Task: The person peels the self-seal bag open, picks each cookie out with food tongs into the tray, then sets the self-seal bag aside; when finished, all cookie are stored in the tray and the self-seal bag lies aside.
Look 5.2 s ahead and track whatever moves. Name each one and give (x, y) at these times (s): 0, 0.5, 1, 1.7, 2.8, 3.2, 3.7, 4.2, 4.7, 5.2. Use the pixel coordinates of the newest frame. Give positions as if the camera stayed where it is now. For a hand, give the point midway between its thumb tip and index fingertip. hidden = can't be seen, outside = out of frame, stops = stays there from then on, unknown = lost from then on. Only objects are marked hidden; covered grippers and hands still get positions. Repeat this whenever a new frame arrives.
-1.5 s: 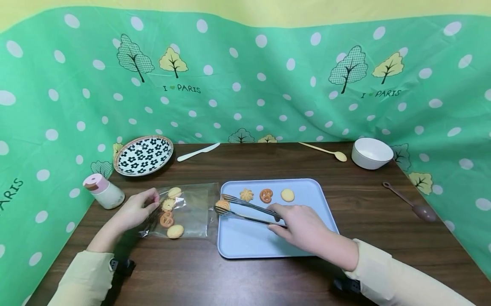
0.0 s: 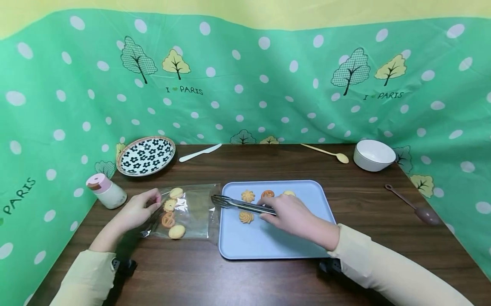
metal food tongs: (245, 206) (223, 206) (204, 212) (194, 215) (198, 213) (214, 208) (215, 208) (215, 207) (235, 202) (267, 201)
brown pretzel-shaped cookie: (169, 219) (169, 219) (169, 219) (164, 220) (169, 217) (188, 212) (189, 210) (190, 209) (210, 204) (241, 200)
right hand: (266, 213) (244, 212) (224, 215) (215, 218) (219, 215) (236, 210) (235, 212) (236, 210) (256, 205) (293, 208)

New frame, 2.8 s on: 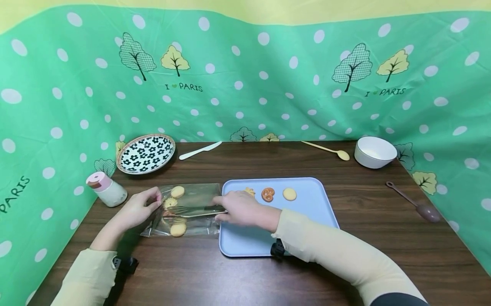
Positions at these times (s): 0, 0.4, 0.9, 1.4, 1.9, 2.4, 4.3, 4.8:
metal food tongs: (198, 212) (215, 206) (215, 206) (215, 205) (236, 200) (267, 199) (246, 204) (226, 207)
brown pretzel-shaped cookie: (170, 215) (188, 210) (189, 208) (190, 207) (210, 202) (242, 198) (270, 214) (270, 214)
right hand: (219, 213) (236, 208) (236, 210) (236, 208) (257, 203) (294, 206) (267, 208) (247, 210)

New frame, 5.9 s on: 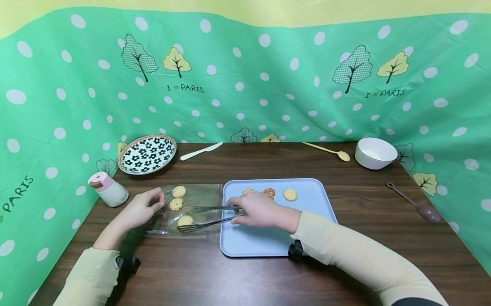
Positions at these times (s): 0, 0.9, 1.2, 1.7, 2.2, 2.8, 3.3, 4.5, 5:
metal food tongs: (213, 216) (223, 210) (237, 209) (278, 203) (320, 211) (330, 216) (310, 202) (227, 204) (207, 204)
plain oval cookie: (185, 223) (196, 217) (209, 213) (246, 203) (283, 205) (292, 211) stops
right hand: (236, 216) (248, 212) (261, 211) (303, 210) (346, 219) (355, 224) (334, 211) (249, 208) (228, 205)

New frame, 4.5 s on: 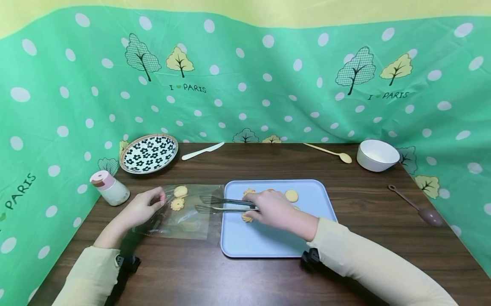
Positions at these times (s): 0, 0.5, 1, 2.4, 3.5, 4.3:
metal food tongs: (229, 205) (208, 204) (204, 203) (221, 205) (284, 237) (265, 215)
scalloped ring cookie: (177, 204) (177, 204) (177, 207) (196, 208) (251, 237) (252, 243)
right hand: (251, 209) (229, 206) (225, 206) (246, 208) (309, 242) (289, 221)

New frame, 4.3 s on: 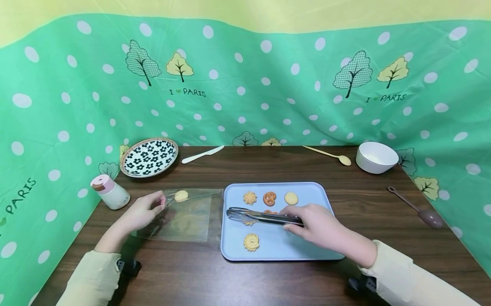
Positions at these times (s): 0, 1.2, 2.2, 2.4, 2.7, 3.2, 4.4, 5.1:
metal food tongs: (264, 217) (204, 206) (199, 203) (202, 207) (202, 208) (202, 206) (255, 221) (306, 239)
plain oval cookie: (181, 196) (181, 196) (180, 195) (184, 199) (184, 199) (185, 198) (226, 213) (268, 233)
right hand: (289, 223) (226, 211) (222, 214) (226, 217) (224, 215) (224, 213) (280, 232) (332, 250)

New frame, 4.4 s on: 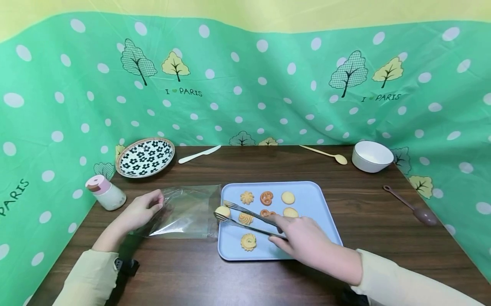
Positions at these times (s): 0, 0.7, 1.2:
metal food tongs: (252, 221) (302, 238) (312, 231)
plain oval cookie: (222, 212) (265, 232) (270, 237)
right hand: (277, 231) (329, 249) (337, 244)

